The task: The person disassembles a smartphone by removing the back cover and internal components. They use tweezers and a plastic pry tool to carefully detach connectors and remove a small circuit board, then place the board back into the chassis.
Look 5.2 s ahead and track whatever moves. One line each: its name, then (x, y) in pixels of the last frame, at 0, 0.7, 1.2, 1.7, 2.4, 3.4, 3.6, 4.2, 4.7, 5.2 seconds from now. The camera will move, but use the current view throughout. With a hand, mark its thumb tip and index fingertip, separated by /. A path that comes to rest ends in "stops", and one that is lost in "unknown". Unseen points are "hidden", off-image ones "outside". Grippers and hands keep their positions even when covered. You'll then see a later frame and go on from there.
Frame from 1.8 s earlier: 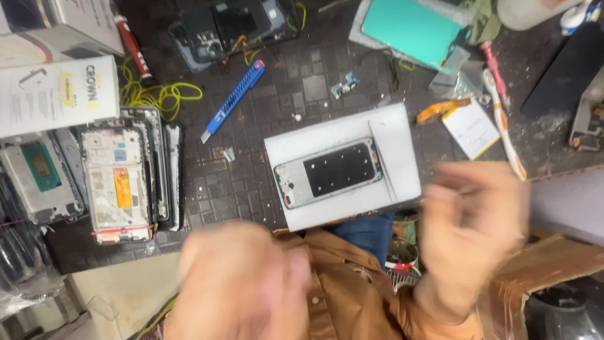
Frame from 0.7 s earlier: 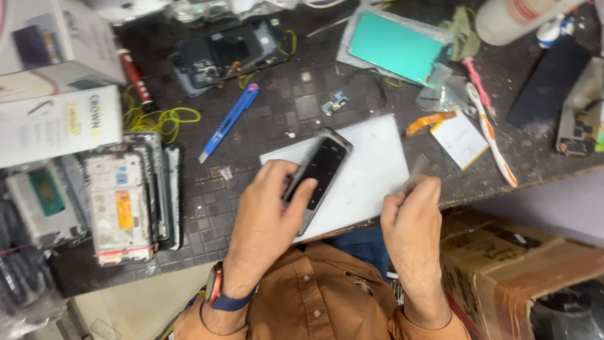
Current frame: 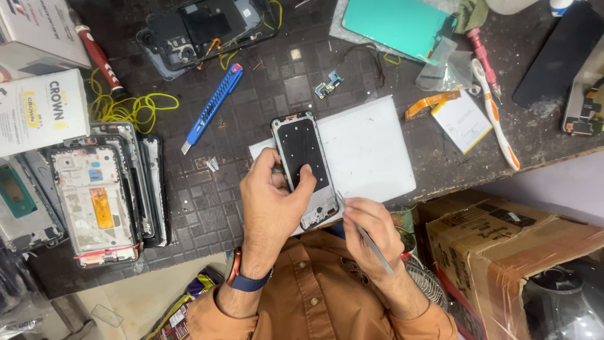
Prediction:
smartphone chassis: (306, 170) (303, 170) (302, 169) (302, 169) (299, 173) (316, 184) (314, 192) (318, 194) (328, 197) (326, 198)
metal tweezers: (366, 236) (358, 230) (360, 223) (359, 214) (366, 151) stops
orange and white toothbrush: (495, 117) (495, 117) (495, 117) (495, 117) (494, 111) (421, 167) (386, 248) (360, 240) (373, 218) (437, 150)
left hand: (307, 166)/(293, 167) (306, 167)/(294, 161) (306, 167)/(294, 161) (306, 166)/(295, 162) (299, 171)/(295, 159) (300, 188)/(297, 161) (298, 196)/(300, 171) (303, 196)/(304, 173) (317, 201)/(318, 182) (313, 211)/(314, 188)
right hand: (343, 210)/(349, 206) (342, 203)/(344, 199) (345, 199)/(344, 196) (343, 191)/(343, 189) (486, 136)/(504, 125) (424, 181)/(420, 179) (412, 218)/(408, 214) (396, 204)/(385, 203) (406, 204)/(382, 186) (439, 163)/(434, 131)

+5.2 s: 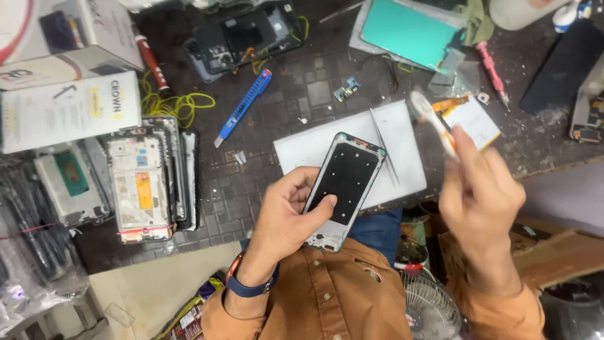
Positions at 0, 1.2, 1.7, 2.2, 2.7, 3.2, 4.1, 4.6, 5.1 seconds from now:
smartphone chassis: (343, 191) (295, 184) (304, 175) stops
orange and white toothbrush: (445, 137) (477, 138) stops
small blue circuit board: (346, 90) (346, 90) (346, 90) (346, 90) (346, 90) (343, 100) (356, 188) (356, 191) (359, 168)
left hand: (332, 202)/(332, 182) (290, 183)/(313, 162) (280, 167)/(339, 145) (280, 165)/(331, 144) (280, 165)/(329, 141) (282, 167)/(333, 144) (277, 161)/(329, 142) stops
right hand: (449, 160)/(443, 129) (456, 157)/(458, 150) (374, 160)/(376, 151) (355, 172)/(355, 161) (370, 138)/(369, 112) (342, 102)/(339, 90) (359, 191)/(371, 173) (364, 195)/(368, 180) (377, 161)/(373, 157)

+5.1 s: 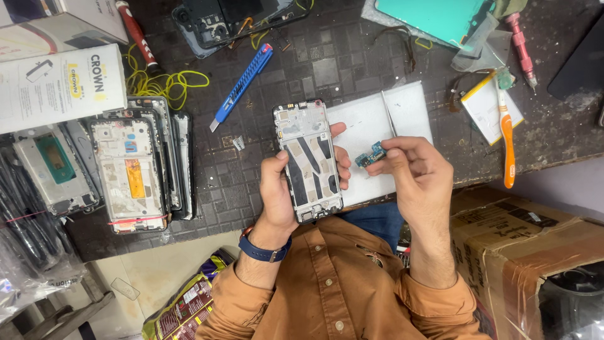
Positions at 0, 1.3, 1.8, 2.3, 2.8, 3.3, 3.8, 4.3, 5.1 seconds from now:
smartphone chassis: (309, 161) (329, 169) (323, 167) (314, 166) (305, 162) stops
metal tweezers: (391, 121) (391, 121) (391, 121) (391, 121) (391, 121) (391, 121) (387, 122) (445, 160) (393, 216)
small blue circuit board: (370, 155) (363, 161) (363, 164) (379, 147) (367, 132) (362, 135) stops
left hand: (281, 151)/(340, 126) (311, 161)/(353, 143) (305, 153)/(353, 141) (298, 153)/(343, 131) (289, 147)/(336, 132) (286, 149)/(332, 132) (287, 150)/(331, 131) (291, 149)/(329, 131) (295, 152)/(327, 131)
right hand: (391, 149)/(385, 144) (374, 154)/(380, 148) (372, 160)/(374, 152) (387, 151)/(394, 148) (362, 149)/(365, 140) (396, 142)/(403, 135) (399, 143)/(401, 133) (434, 166)/(433, 160) (369, 212)/(396, 205)

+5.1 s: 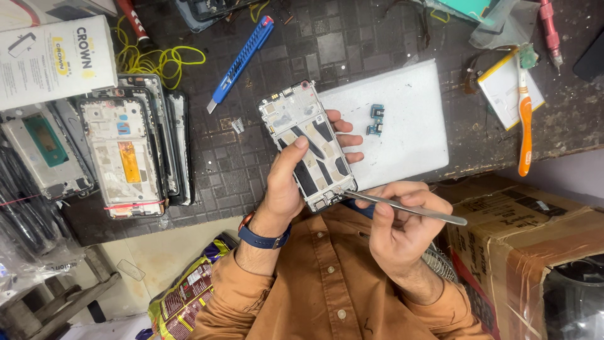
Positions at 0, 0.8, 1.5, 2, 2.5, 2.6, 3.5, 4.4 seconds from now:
metal tweezers: (406, 208) (391, 217) (389, 212) (391, 211) (393, 223) (408, 225) (409, 195) (400, 209)
left hand: (302, 137)/(337, 114) (298, 141)/(331, 119) (289, 138)/(320, 118) (290, 138)/(321, 118) (295, 140)/(326, 117) stops
right hand: (379, 202)/(409, 196) (364, 206)/(387, 203) (368, 209)/(387, 204) (368, 207)/(386, 201) (358, 210)/(366, 206) (376, 216)/(381, 209) (383, 196)/(393, 187) (361, 200)/(382, 191)

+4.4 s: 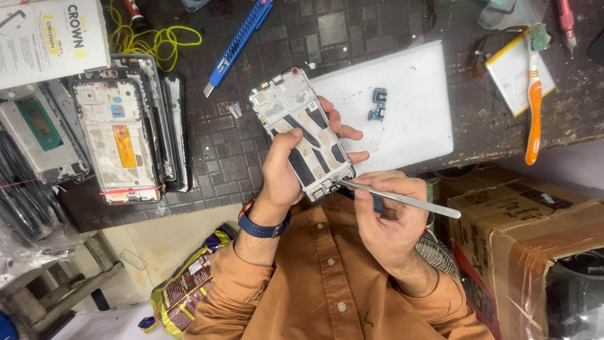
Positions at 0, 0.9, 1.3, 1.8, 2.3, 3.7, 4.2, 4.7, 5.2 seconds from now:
metal tweezers: (401, 198) (387, 204) (379, 207) (397, 197) (426, 195) (404, 218) (395, 221) (386, 223) (364, 224)
left hand: (297, 130)/(330, 104) (290, 128)/(324, 105) (284, 123)/(318, 102) (289, 126)/(324, 103) (288, 127)/(328, 98) (305, 148)/(336, 105) (307, 157)/(333, 110) (301, 162)/(318, 115) (298, 160)/(309, 113)
right hand: (361, 190)/(383, 180) (347, 184)/(363, 184) (343, 188)/(366, 190) (360, 189)/(378, 182) (397, 190)/(412, 180) (365, 197)/(393, 198) (360, 193)/(387, 196) (352, 188)/(372, 190) (340, 195)/(359, 198)

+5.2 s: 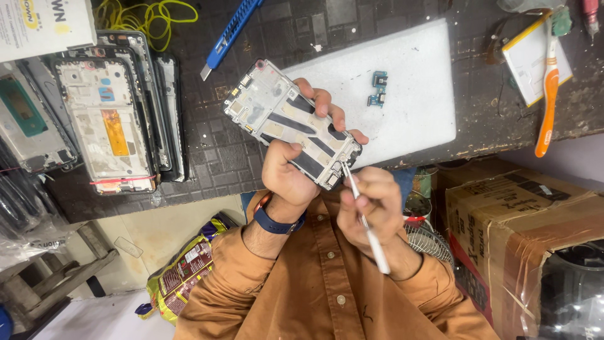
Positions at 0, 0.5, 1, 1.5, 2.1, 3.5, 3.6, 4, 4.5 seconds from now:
metal tweezers: (366, 219) (415, 174) (380, 214) (391, 198) (442, 192) (410, 184) (413, 186) (416, 194) (414, 192)
left hand: (298, 150)/(310, 100) (307, 157)/(316, 102) (307, 161)/(310, 110) (295, 159)/(304, 109) (305, 156)/(325, 100) (314, 167)/(327, 107) (309, 165)/(322, 106) (308, 164)/(321, 105) (310, 163)/(320, 111)
right hand: (341, 188)/(361, 192) (365, 159)/(381, 164) (348, 177)/(369, 185) (362, 182)/(382, 180) (418, 175)/(422, 170) (365, 169)/(374, 169) (364, 170)/(371, 168) (371, 175)/(382, 170) (371, 173)/(380, 175)

